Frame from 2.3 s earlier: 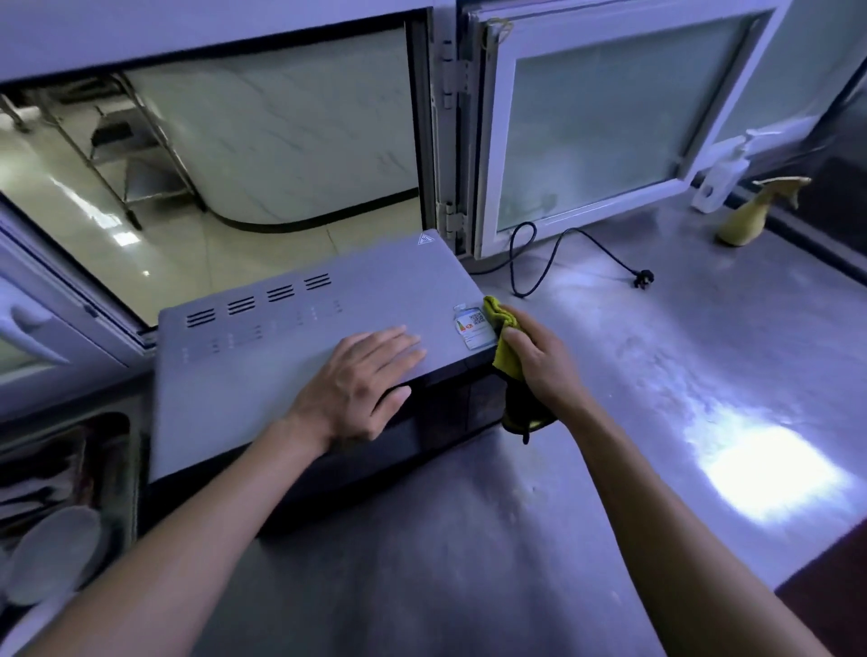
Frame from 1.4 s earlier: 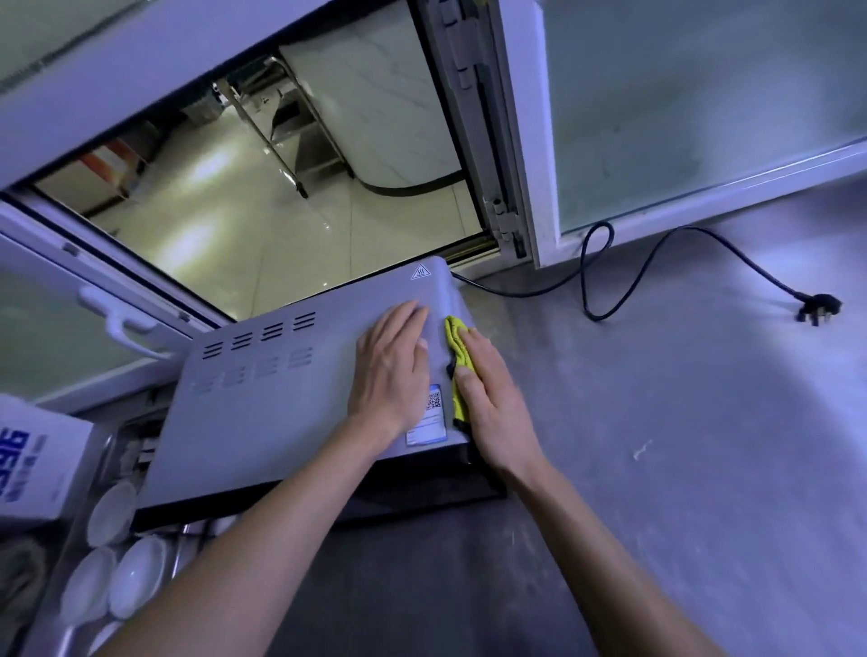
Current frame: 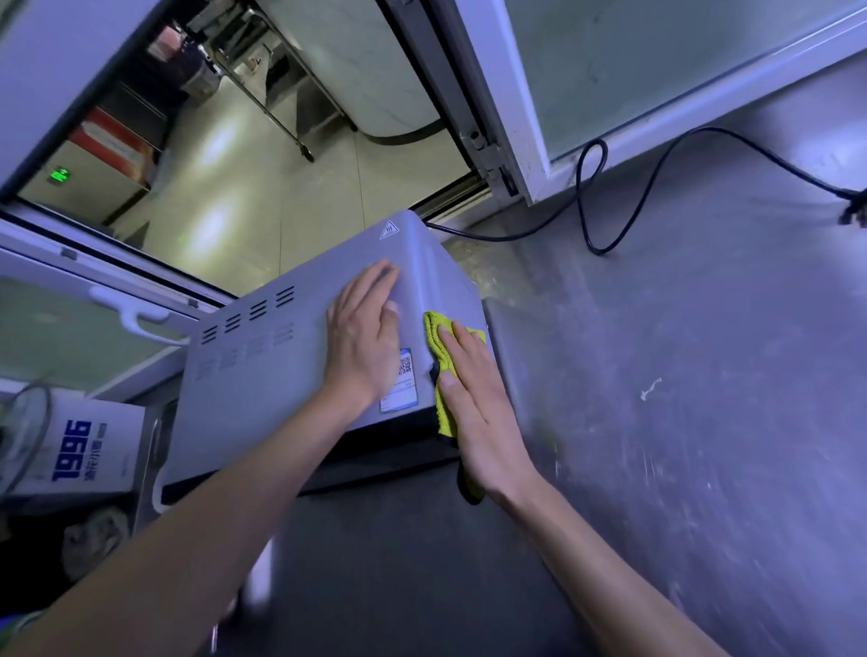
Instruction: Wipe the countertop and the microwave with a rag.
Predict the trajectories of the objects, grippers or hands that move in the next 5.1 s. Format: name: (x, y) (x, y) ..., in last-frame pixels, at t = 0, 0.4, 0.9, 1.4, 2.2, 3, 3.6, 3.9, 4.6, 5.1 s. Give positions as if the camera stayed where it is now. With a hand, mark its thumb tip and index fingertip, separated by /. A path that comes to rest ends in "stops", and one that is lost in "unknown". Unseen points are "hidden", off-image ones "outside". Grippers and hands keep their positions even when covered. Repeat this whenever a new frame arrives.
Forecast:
yellow and black rag: (444, 379) (490, 423) (476, 325) (426, 272) (470, 311) (481, 358) (449, 457) (489, 542) outside outside
left hand: (384, 303)/(393, 272) (385, 305)/(392, 271) (385, 306)/(391, 271) (387, 302)/(394, 271) (385, 307)/(392, 271) (385, 304)/(392, 271) (373, 324)/(388, 291) (358, 444)/(371, 418) outside (165, 650)/(224, 617)
right hand: (449, 374)/(442, 329) (490, 388)/(490, 356) (475, 296)/(472, 279) (424, 248)/(416, 219) (468, 282)/(462, 264) (474, 331)/(470, 304) (445, 431)/(446, 380) (475, 502)/(468, 456) outside outside/(193, 640)

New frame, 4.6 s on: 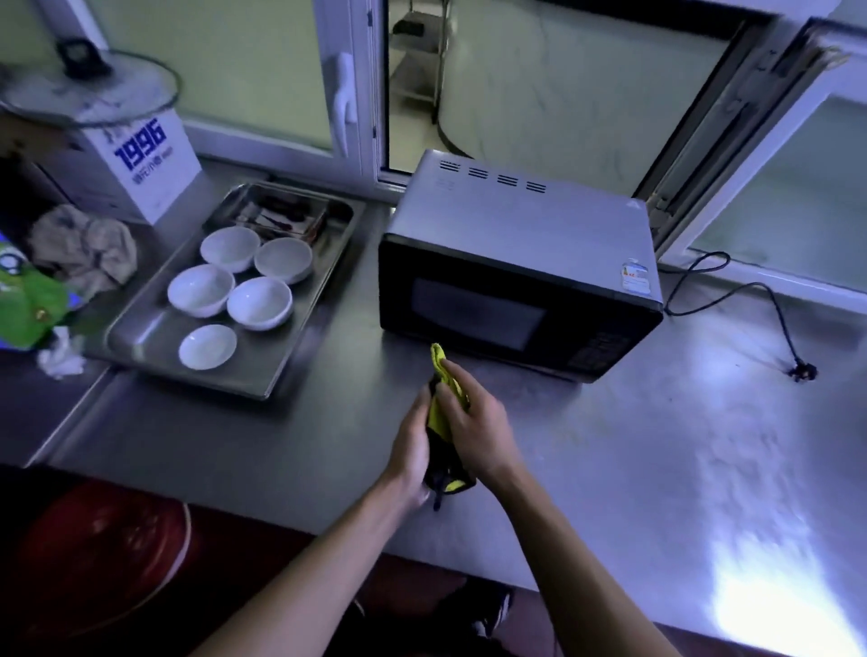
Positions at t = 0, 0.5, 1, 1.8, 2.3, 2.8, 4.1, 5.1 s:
yellow and black rag: (442, 420) (388, 380) (349, 255) (397, 207) (421, 176) (399, 239) (415, 205) (398, 211)
left hand: (430, 390)/(465, 395) (358, 340)/(398, 350) (327, 220)/(362, 234) (392, 198)/(397, 186) (418, 153)/(428, 149) (395, 229)/(403, 220) (411, 193)/(420, 186) (393, 206)/(399, 190)
right hand: (442, 387)/(439, 361) (417, 354)/(407, 342) (420, 229)/(407, 218) (425, 198)/(434, 184) stops

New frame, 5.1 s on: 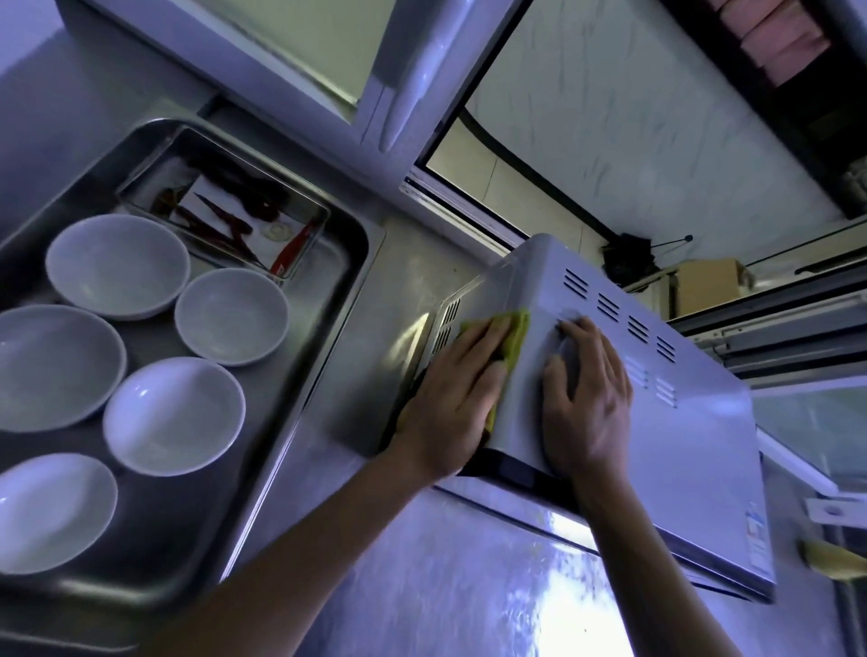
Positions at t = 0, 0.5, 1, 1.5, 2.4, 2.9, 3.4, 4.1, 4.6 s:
yellow and black rag: (501, 366) (475, 293) (433, 390) (487, 472) (323, 514) (359, 393) (399, 305) (376, 354) (339, 468)
left hand: (499, 360)/(507, 319) (477, 277)/(488, 268) (433, 379)/(441, 354) (480, 465)/(480, 413) (346, 564)/(354, 508) (372, 435)/(386, 393) (422, 336)/(435, 305) (387, 393)/(413, 351) (363, 501)/(365, 460)
right hand: (557, 361)/(563, 328) (558, 360)/(563, 328) (558, 361)/(561, 330) (560, 361)/(563, 337) (563, 373)/(554, 349) (562, 371)/(557, 341) (559, 369)/(560, 336) (557, 368)/(560, 342) (571, 382)/(560, 363)

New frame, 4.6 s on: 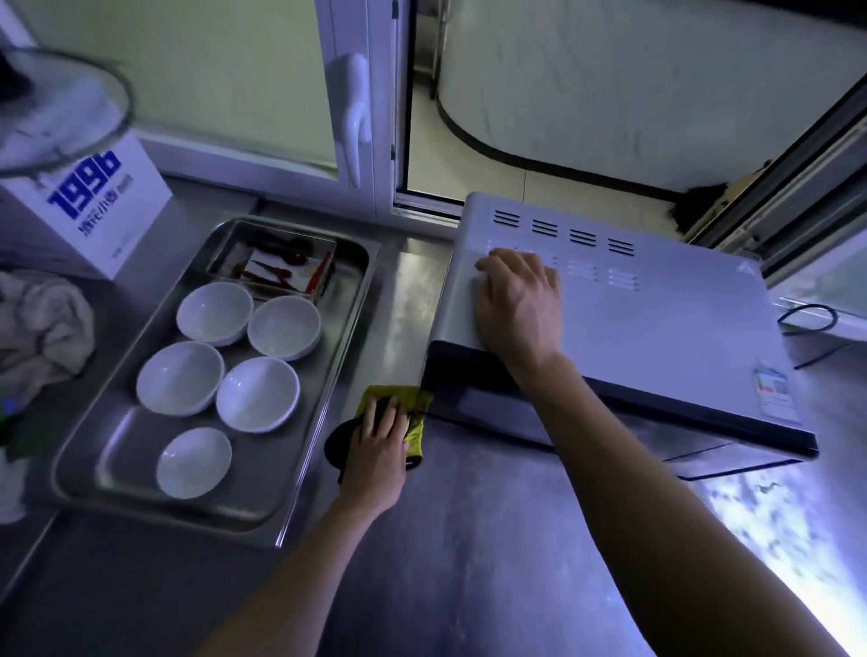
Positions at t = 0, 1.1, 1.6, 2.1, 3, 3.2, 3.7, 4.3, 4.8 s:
yellow and black rag: (379, 424) (394, 465) (492, 483) (667, 516) (409, 535) (383, 582) (547, 623) (715, 546) (693, 493)
left hand: (403, 447)/(400, 417) (358, 475)/(363, 445) (432, 480)/(437, 449) (529, 523)/(529, 496) (356, 557)/(359, 526) (354, 554)/(359, 525) (509, 566)/(516, 534) (793, 522)/(814, 516) (801, 368)/(781, 342)
right hand: (492, 282)/(485, 274) (376, 481)/(392, 440) (484, 485)/(497, 450) (666, 520)/(676, 495) (381, 559)/(396, 506) (356, 617)/(366, 555) (536, 649)/(543, 592) (705, 553)/(716, 523) (690, 494)/(686, 463)

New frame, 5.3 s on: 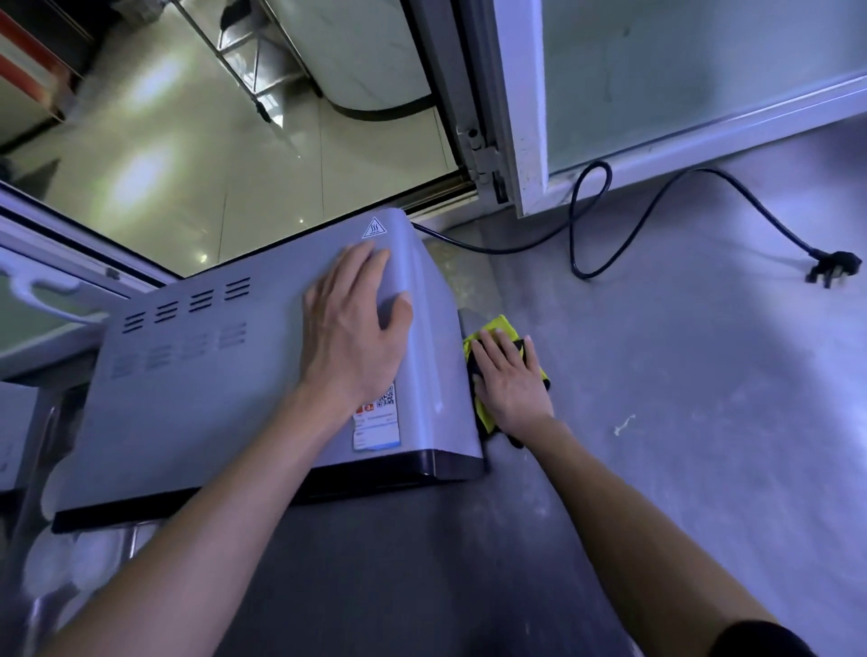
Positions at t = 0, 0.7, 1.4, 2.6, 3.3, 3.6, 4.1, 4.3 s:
yellow and black rag: (499, 366) (493, 319) (522, 508) (543, 392) (487, 625) (502, 631) (579, 456) (610, 418)
left hand: (398, 294)/(382, 257) (396, 290)/(380, 254) (392, 292)/(382, 259) (393, 291)/(387, 265) (385, 624)/(394, 579) outside/(421, 650) outside/(523, 626) (581, 634)/(575, 599)
right hand: (479, 375)/(480, 347) (476, 326)/(477, 301) (503, 536)/(506, 479) (526, 403)/(535, 366) outside/(477, 620) outside/(479, 616) (576, 490)/(559, 443) (615, 457)/(603, 411)

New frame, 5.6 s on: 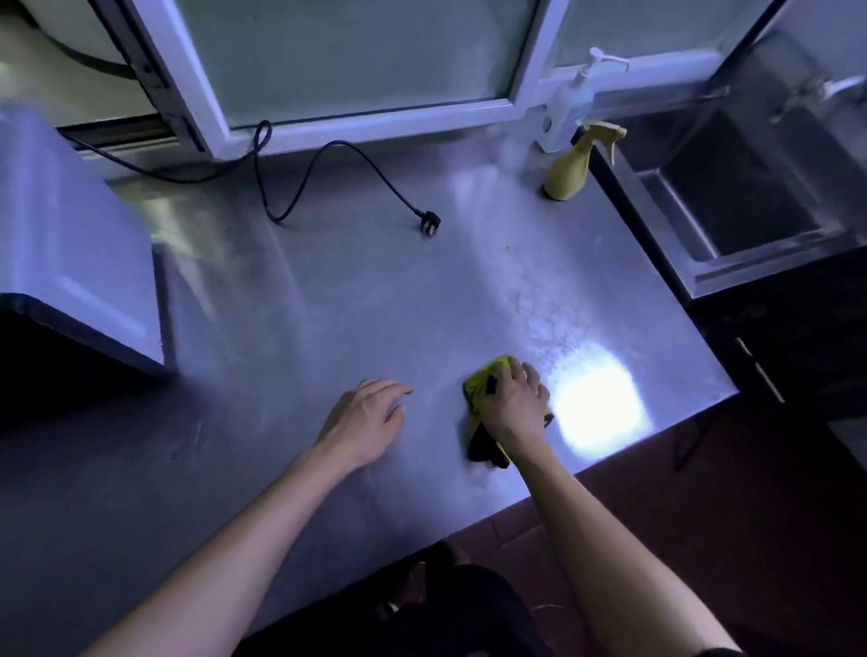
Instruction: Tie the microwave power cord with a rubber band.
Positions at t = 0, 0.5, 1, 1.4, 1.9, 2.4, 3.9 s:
yellow and black rag: (496, 406) (488, 391) stops
black power cord with plug: (263, 192) (263, 192) (271, 204) (276, 222) (272, 142) (256, 144) (211, 73)
left hand: (398, 405)/(406, 389) (352, 274)/(350, 248) (279, 163)/(263, 121) (296, 147)/(288, 152) (217, 96)/(231, 113) (86, 159)/(111, 156) (157, 153)/(183, 181)
right hand: (498, 399)/(495, 380) (453, 269)/(446, 249) (372, 179)/(364, 147) (366, 177)/(345, 143) (344, 218)/(311, 189) (252, 186)/(254, 106) outside

